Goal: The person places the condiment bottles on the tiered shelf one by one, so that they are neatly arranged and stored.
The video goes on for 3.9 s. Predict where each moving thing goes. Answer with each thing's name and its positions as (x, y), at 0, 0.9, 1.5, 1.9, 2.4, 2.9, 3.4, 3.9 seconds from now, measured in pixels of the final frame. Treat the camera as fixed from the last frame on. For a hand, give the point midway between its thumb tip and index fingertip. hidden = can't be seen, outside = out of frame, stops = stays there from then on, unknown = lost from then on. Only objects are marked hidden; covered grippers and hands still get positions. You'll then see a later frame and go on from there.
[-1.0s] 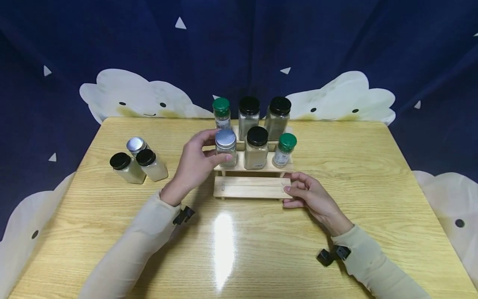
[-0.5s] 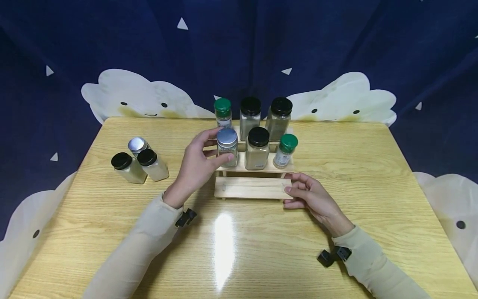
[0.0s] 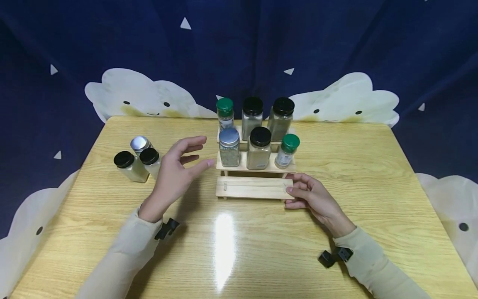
black-lidded spice jar with yellowish powder: (132, 167) (132, 167) (132, 167) (132, 167) (131, 167) (131, 169) (127, 171) (144, 173)
left hand: (211, 149) (111, 144) (124, 163) (133, 164) (133, 163) (131, 166) (126, 169) (141, 171)

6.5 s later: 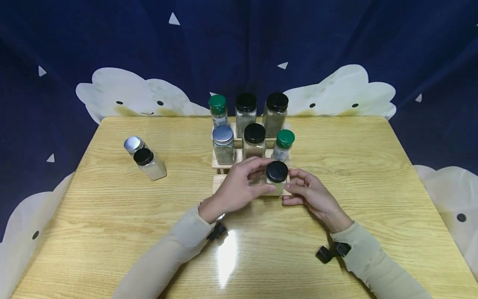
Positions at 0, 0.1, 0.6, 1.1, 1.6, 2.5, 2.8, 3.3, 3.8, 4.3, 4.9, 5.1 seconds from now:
left hand: (278, 175) (278, 174) (280, 174) (282, 171) (282, 170) (280, 170) (258, 170) (178, 145) (133, 140) (142, 149) (149, 155) (150, 156)

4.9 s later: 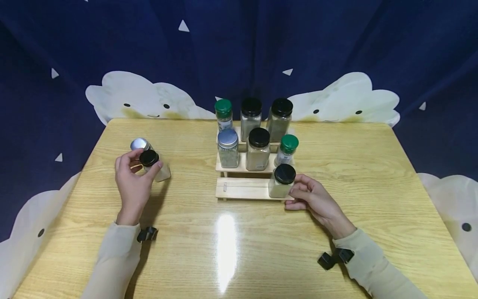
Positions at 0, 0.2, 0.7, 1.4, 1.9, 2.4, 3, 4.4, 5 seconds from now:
black-lidded spice jar with white powder: (155, 165) (156, 166) (164, 173) (188, 176) (213, 178) (237, 179) (252, 180) stops
left hand: (154, 157) (155, 157) (165, 163) (188, 169) (217, 172) (243, 172) (260, 175) (243, 172) (169, 142)

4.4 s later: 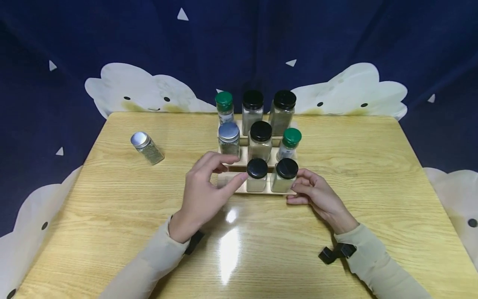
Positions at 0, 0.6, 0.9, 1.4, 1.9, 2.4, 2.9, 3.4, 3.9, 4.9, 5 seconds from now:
silver-lidded spice jar with herbs: (147, 148) (147, 148) (147, 148) (147, 148) (145, 149) (145, 150) (151, 153) (160, 157) (172, 160) (216, 172) (219, 173)
left hand: (244, 168) (168, 136) (135, 127) (140, 132) (147, 138) (148, 141) (153, 145) (163, 148) (178, 152) (221, 167) (224, 167)

